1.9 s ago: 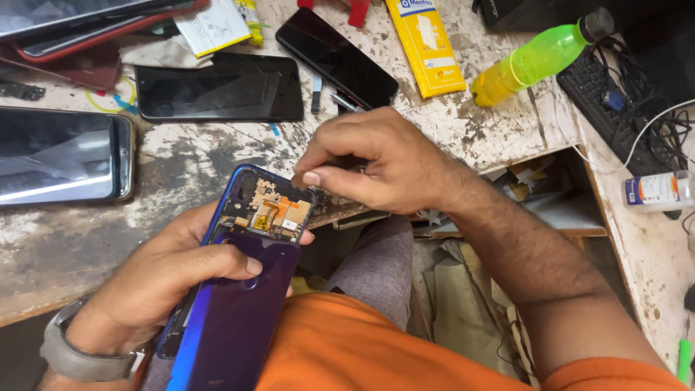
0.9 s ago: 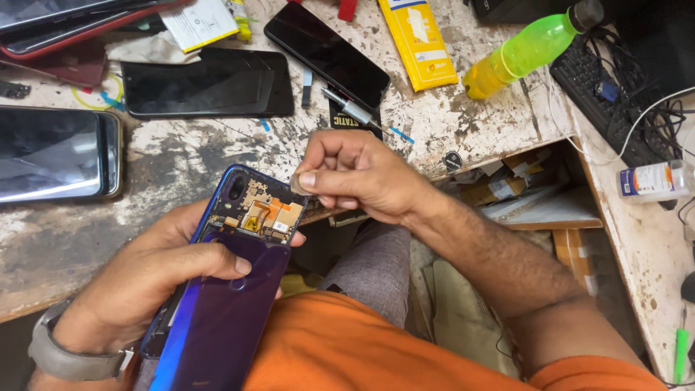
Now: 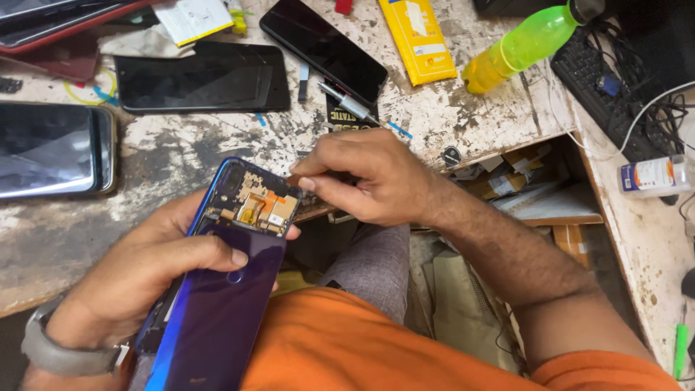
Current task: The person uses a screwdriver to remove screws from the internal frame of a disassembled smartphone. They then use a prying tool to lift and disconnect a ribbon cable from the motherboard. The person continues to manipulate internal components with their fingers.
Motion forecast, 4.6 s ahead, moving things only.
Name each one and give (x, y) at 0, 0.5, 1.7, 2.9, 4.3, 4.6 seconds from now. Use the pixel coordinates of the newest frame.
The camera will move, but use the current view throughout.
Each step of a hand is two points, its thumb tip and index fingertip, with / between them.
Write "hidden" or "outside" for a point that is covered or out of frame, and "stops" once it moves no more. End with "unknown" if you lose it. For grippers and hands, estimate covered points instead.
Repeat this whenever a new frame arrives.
blue smartphone with loose back cover: (223, 275) (216, 271) (246, 267) (238, 258) (226, 260) (230, 259)
silver precision screwdriver: (351, 105) (351, 105) (351, 105) (351, 105) (371, 111) (334, 154)
flat metal prying tool: (295, 181) (288, 167) hidden hidden hidden (408, 100)
left hand: (232, 261)/(272, 206) (224, 257)/(266, 209) (253, 243)/(270, 205) (244, 244)/(253, 194) (234, 238)/(258, 192) (237, 233)/(254, 189)
right hand: (310, 185)/(305, 178) (299, 169)/(292, 165) (300, 171)/(305, 167) (294, 176)/(291, 145) (347, 129)/(370, 65) (318, 165)/(343, 137)

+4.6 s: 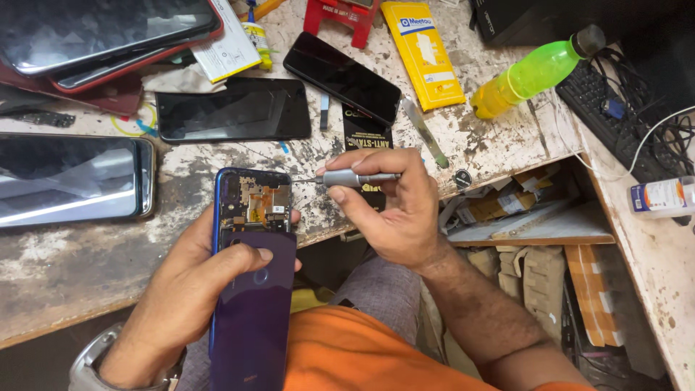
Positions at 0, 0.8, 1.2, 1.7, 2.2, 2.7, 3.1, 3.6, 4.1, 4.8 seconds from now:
silver precision screwdriver: (350, 178) (331, 184) (312, 183) (328, 178) (333, 176) (321, 179) (355, 163) (333, 186) (322, 180) (311, 183)
right hand: (336, 191)/(360, 166) (317, 198)/(331, 173) (312, 201)/(312, 173) (321, 200)/(315, 164) (327, 199)/(327, 153) (338, 192)/(323, 174) (362, 172)/(364, 151) (297, 188)/(299, 173) (311, 179)/(311, 174) (293, 190)/(297, 176)

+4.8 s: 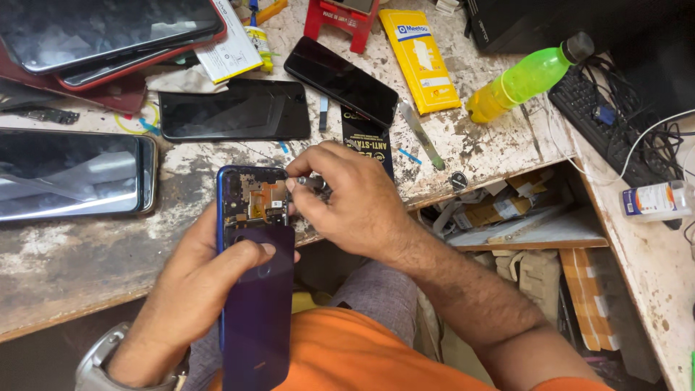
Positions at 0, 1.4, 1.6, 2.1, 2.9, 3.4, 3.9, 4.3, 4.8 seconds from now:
blue smartphone with loose back cover: (255, 274) (246, 274) stops
silver precision screwdriver: (312, 182) (333, 152) (319, 151) (324, 156) (365, 143) (336, 182) (330, 181) (319, 187) (318, 183)
left hand: (259, 248)/(273, 206) (249, 255)/(265, 205) (251, 254)/(269, 204) (245, 261)/(264, 203) (247, 263)/(267, 207) (249, 260)/(269, 206) (253, 260)/(274, 217) (252, 257)/(273, 214) (248, 256)/(270, 211)
right hand: (294, 189)/(298, 175) (335, 158)/(334, 150) (329, 160)/(318, 155) (305, 161)/(332, 165) (357, 155)/(376, 118) (328, 196)/(346, 167) (317, 196)/(334, 170) (321, 203)/(317, 168) (322, 201)/(320, 165)

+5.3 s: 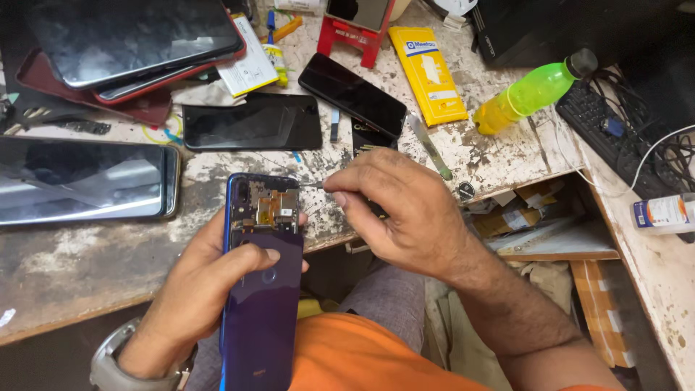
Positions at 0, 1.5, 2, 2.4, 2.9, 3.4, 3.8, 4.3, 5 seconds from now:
blue smartphone with loose back cover: (261, 279) (247, 271) (254, 281) (256, 281) (256, 282) (257, 283) stops
silver precision screwdriver: (324, 185) (350, 165) (350, 168) (349, 171) (348, 175) (338, 189) (330, 188) (327, 180) (328, 178)
left hand: (266, 258)/(286, 213) (249, 249)/(269, 198) (258, 254)/(272, 197) (261, 255)/(277, 202) (261, 258)/(279, 200) (262, 259)/(277, 207) (262, 261)/(280, 213) (267, 262)/(285, 221) (266, 261)/(286, 219)
right hand: (343, 196)/(335, 181) (359, 170)/(353, 164) (338, 170)/(329, 162) (323, 180)/(328, 166) (308, 176)/(304, 162) (295, 203)/(287, 180) (293, 208)/(291, 183) (294, 208)/(301, 186) (295, 199)/(295, 189)

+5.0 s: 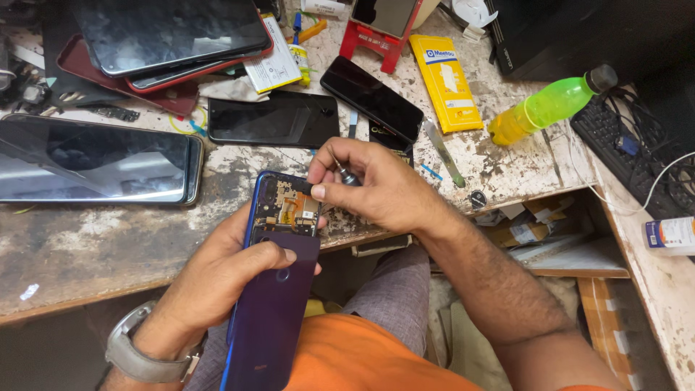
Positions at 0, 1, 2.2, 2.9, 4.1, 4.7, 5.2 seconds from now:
silver precision screwdriver: (347, 176) (349, 199) (349, 187) (343, 185) (340, 178) hidden hidden
left hand: (283, 253)/(304, 214) (284, 251)/(302, 209) (287, 258)/(307, 216) (290, 261)/(309, 225) (289, 263)/(313, 232) (284, 263)/(307, 229) (285, 264)/(306, 235)
right hand: (314, 194)/(314, 184) (305, 199)/(302, 182) (308, 203)/(314, 186) (308, 206)/(308, 188) (304, 205)/(304, 186) (288, 192)/(277, 176) (286, 193)/(285, 176)

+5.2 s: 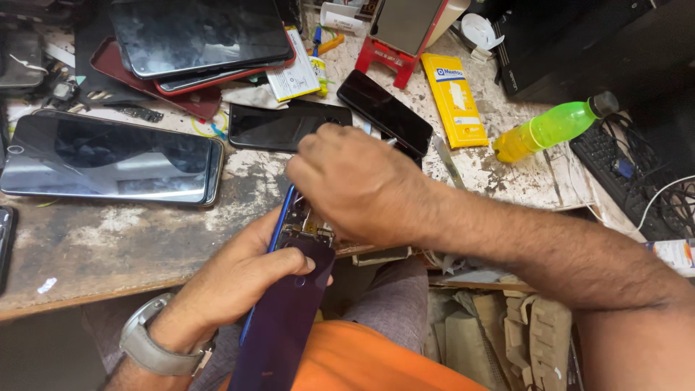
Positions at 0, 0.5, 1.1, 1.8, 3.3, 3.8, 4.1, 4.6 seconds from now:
blue smartphone with loose back cover: (285, 286) (282, 284) (281, 285) (283, 286) (285, 282) (286, 281) (292, 268) (292, 268)
silver precision screwdriver: hidden (382, 153) (392, 179) hidden (396, 201) (393, 194) (392, 190) (384, 184)
left hand: (305, 263)/(324, 237) (298, 265)/(327, 229) (295, 267)/(331, 223) (303, 265)/(333, 228) (297, 257)/(319, 216) (294, 255)/(316, 212) (297, 245)/(314, 202) (300, 242)/(318, 202)
right hand: (312, 194)/(312, 178) (388, 102)/(370, 137) (398, 139)/(371, 154) (314, 191)/(302, 178) (417, 169)/(395, 169) (377, 202)/(368, 197) (442, 190)/(405, 188) (370, 192)/(383, 148)

